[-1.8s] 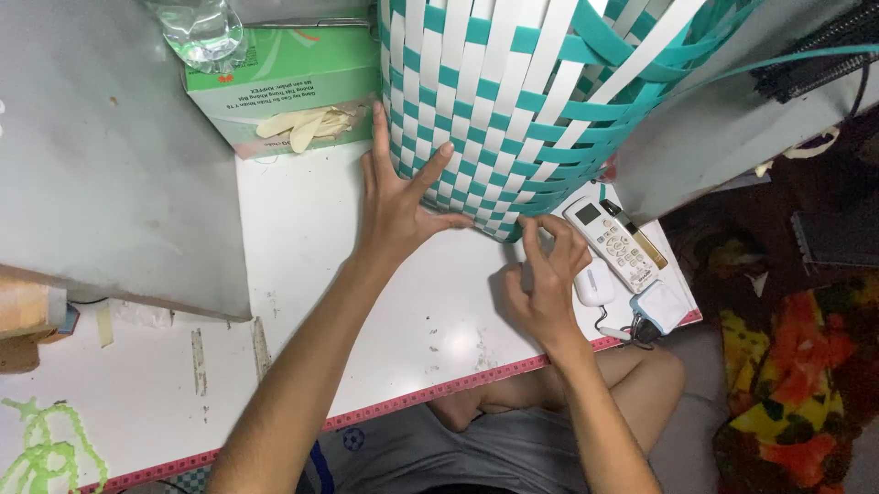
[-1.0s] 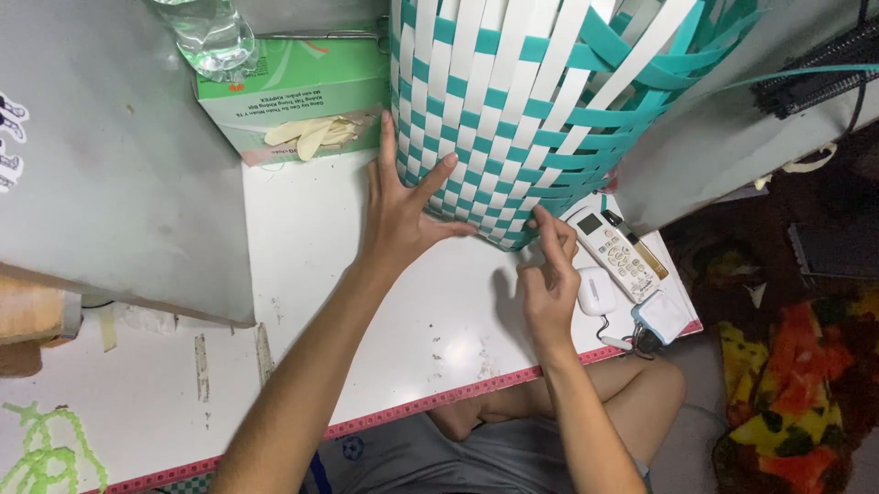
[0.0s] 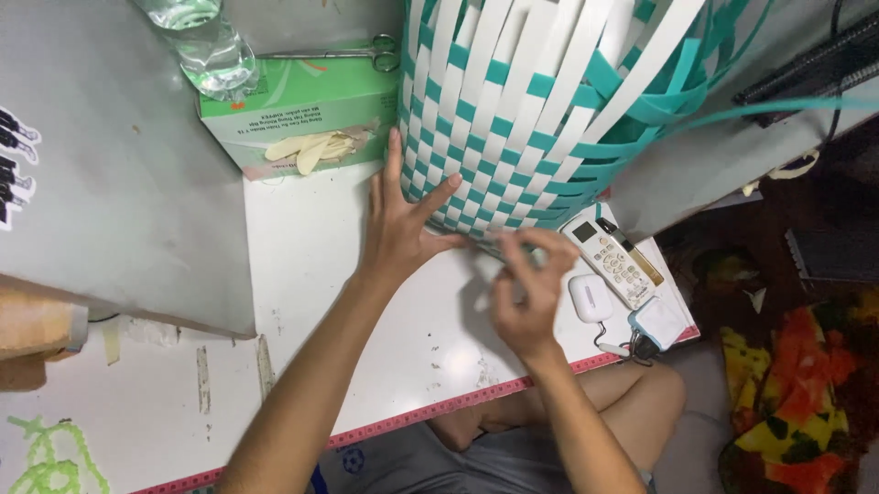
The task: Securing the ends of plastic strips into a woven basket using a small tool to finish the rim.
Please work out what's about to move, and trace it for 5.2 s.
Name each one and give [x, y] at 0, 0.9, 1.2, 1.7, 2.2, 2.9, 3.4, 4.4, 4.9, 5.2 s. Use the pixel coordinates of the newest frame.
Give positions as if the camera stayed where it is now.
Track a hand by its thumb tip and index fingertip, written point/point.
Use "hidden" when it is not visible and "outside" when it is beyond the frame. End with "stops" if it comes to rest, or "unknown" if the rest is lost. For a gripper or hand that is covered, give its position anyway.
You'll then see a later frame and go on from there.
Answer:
teal and white woven basket: [543, 110] [528, 115] [527, 121] [532, 123] [534, 122] [534, 122] [520, 121] [517, 131] [511, 136] [510, 136]
left hand: [473, 239]/[464, 177] [476, 240]/[460, 175] [474, 237]/[452, 166] [468, 236]/[448, 164] [472, 235]/[446, 161] [470, 227]/[436, 152] [464, 225]/[405, 137] [376, 167]/[360, 148] [368, 169]/[362, 160] [377, 173]/[369, 166]
right hand: [509, 270]/[498, 234] [546, 243]/[560, 174] [586, 240]/[579, 189] [529, 282]/[516, 262] [502, 299]/[499, 265] [507, 255]/[531, 238] [507, 256]/[530, 240] [510, 282]/[515, 283] [515, 278]/[524, 279] [541, 275]/[547, 266]

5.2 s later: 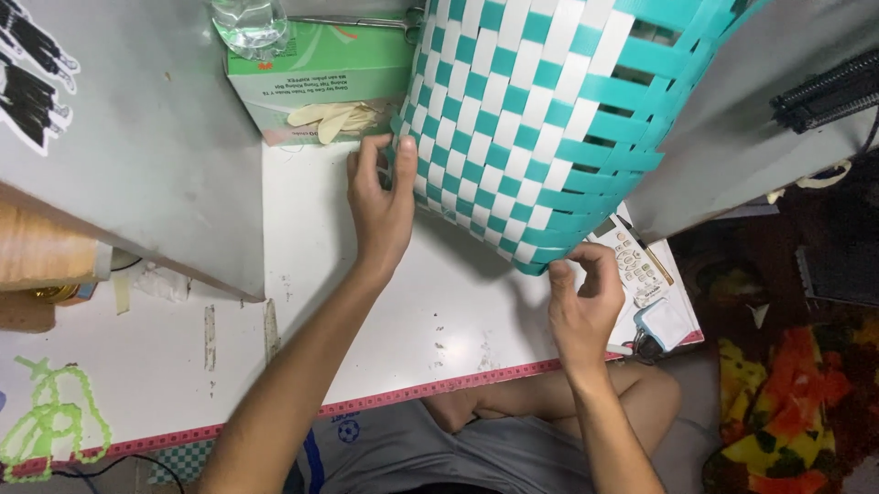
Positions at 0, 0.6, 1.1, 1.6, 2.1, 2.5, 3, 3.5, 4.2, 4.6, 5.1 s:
teal and white woven basket: [543, 118] [545, 118] [528, 102] [521, 105] [519, 93] [478, 91] [490, 88] [482, 87] [483, 74] [479, 70] [475, 72]
left hand: [405, 144]/[395, 138] [415, 162]/[408, 170] [445, 174]/[412, 173] [432, 166]/[405, 164] [469, 189]/[392, 137] [551, 239]/[561, 172] [563, 213]/[566, 136] [563, 214]/[559, 135] [589, 193]/[578, 119] [561, 210]/[560, 129] [556, 221]/[558, 138]
right hand: [559, 262]/[564, 255] [585, 277]/[598, 266] [565, 270]/[590, 231] [567, 248]/[584, 228] [560, 227]/[596, 221] [553, 224]/[586, 207] [531, 233]/[557, 217] [545, 227]/[550, 215] [535, 221]/[575, 183] [549, 209]/[554, 205] [554, 221]/[556, 221]

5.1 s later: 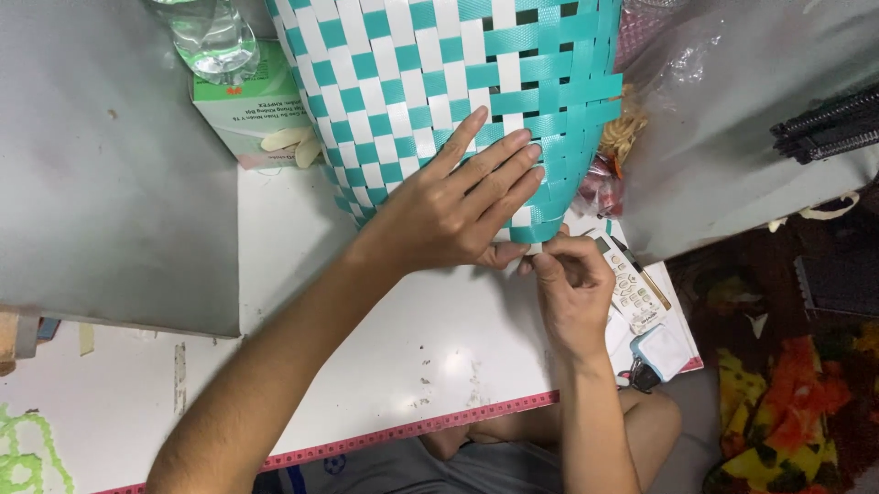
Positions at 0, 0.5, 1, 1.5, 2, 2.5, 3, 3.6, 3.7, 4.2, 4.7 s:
teal and white woven basket: [450, 102] [451, 102] [450, 101] [450, 103] [446, 94] [445, 96] [508, 102] [530, 107] [526, 108] [529, 97] [526, 100]
long white plastic strip: [534, 248] [533, 256] [579, 297] [628, 351] [691, 389] [555, 371] [523, 335] [552, 325] [570, 314] [570, 286] [568, 281]
left hand: [541, 261]/[542, 171] [533, 264]/[538, 174] [540, 250]/[537, 173] [541, 247]/[539, 178] [543, 246]/[543, 197] [536, 248]/[554, 210] [548, 187]/[557, 162] [645, 112]/[612, 117] [630, 123]/[594, 134] [608, 140]/[565, 176] [595, 115]/[582, 137]
right hand: [540, 255]/[543, 254] [528, 273]/[540, 264] [571, 340]/[569, 335] [685, 459]/[690, 421] outside/[799, 474] [589, 299]/[582, 300] [529, 276]/[519, 281] [570, 262]/[567, 264] [611, 238]/[606, 239] [629, 201]/[624, 208] [615, 173]/[607, 179]

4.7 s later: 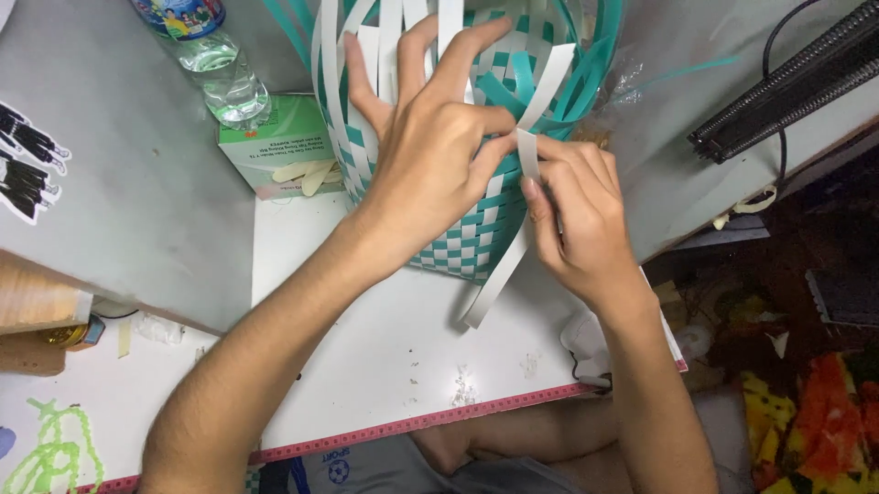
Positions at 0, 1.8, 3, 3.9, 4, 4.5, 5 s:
teal and white woven basket: [460, 126] [443, 155] [416, 141] [410, 138] stops
long white plastic strip: [505, 272] [496, 299] [533, 142] [491, 134] [520, 134] [503, 135] [602, 147]
left hand: [517, 135]/[509, 152] [484, 67]/[480, 68] [505, 252]/[499, 268] [499, 217]/[497, 211] [498, 202]/[484, 210] [501, 205]/[494, 208] [501, 228]/[496, 212]
right hand: [532, 179]/[532, 186] [759, 317]/[730, 313] [681, 188]/[660, 140] [512, 237]/[520, 251] [511, 235]/[520, 252] [547, 226]/[535, 225] [525, 233]/[528, 221]

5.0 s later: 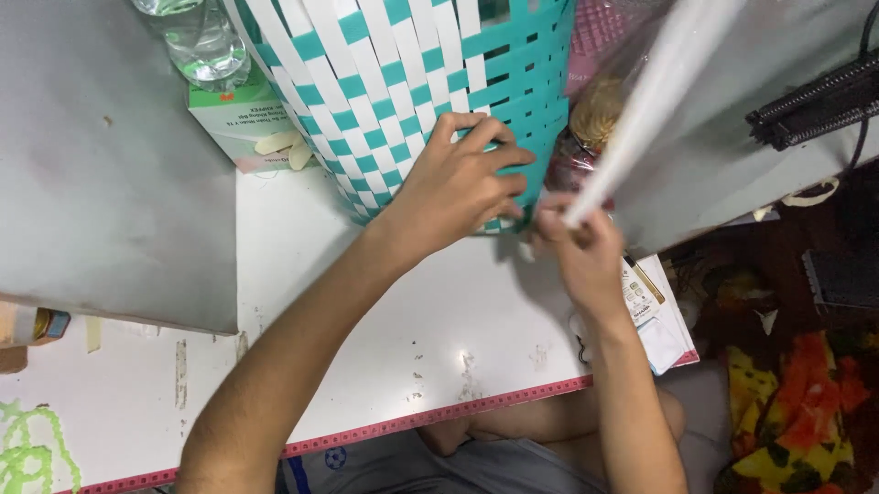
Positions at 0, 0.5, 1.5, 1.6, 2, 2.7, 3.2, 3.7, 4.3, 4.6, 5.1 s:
teal and white woven basket: [412, 102] [413, 106] [413, 98] [413, 98] [406, 99] [387, 91] [387, 99] [387, 97] [410, 99] [411, 102] [417, 94]
long white plastic strip: [635, 121] [557, 342] [538, 317] [542, 317] [546, 307] [516, 299] [501, 287] [504, 287] [527, 261] [526, 265] [639, 130]
left hand: [518, 211]/[513, 194] [503, 194]/[517, 199] [501, 203]/[520, 198] [502, 202]/[521, 197] [506, 204]/[519, 193] [495, 206]/[515, 187] [505, 194]/[515, 183] [512, 201]/[509, 203] [487, 138]/[495, 148] [484, 122]/[494, 129] [503, 174]/[505, 190]
right hand: [541, 215]/[543, 202] [661, 320]/[630, 365] [534, 256]/[525, 244] [530, 252]/[523, 233] [525, 240]/[525, 217] [514, 220]/[509, 209] [513, 212]/[513, 218] [523, 211]/[512, 218] [527, 238]/[535, 232] [554, 223]/[557, 211] [614, 145]/[612, 145]

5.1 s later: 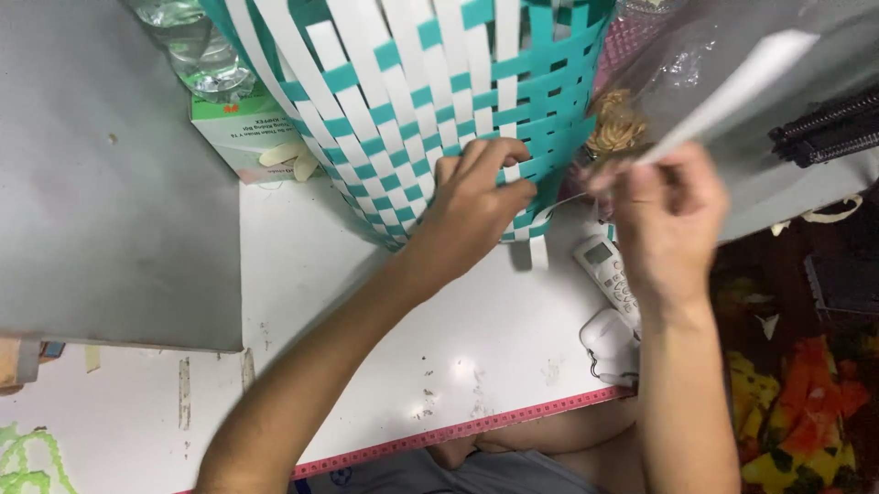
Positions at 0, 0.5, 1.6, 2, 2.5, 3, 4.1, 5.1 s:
teal and white woven basket: [426, 110] [426, 108] [437, 111] [443, 110] [436, 111] [420, 114] [407, 113] [406, 114]
long white plastic strip: [659, 151] [582, 241] [578, 282] [567, 272] [536, 292] [546, 286] [544, 279] [529, 293]
left hand: [514, 191]/[517, 208] [503, 198]/[520, 205] [518, 200]/[518, 221] [520, 201]/[520, 217] [512, 205]/[526, 203] [501, 204]/[518, 196] [506, 193]/[520, 184] [510, 191]/[504, 201]
right hand: [633, 166]/[630, 165] [588, 264]/[575, 224] [558, 222]/[558, 235] [535, 221]/[536, 232] [529, 224]/[538, 220] [523, 226]/[529, 207] [521, 231]/[528, 202] [512, 215]/[518, 208]

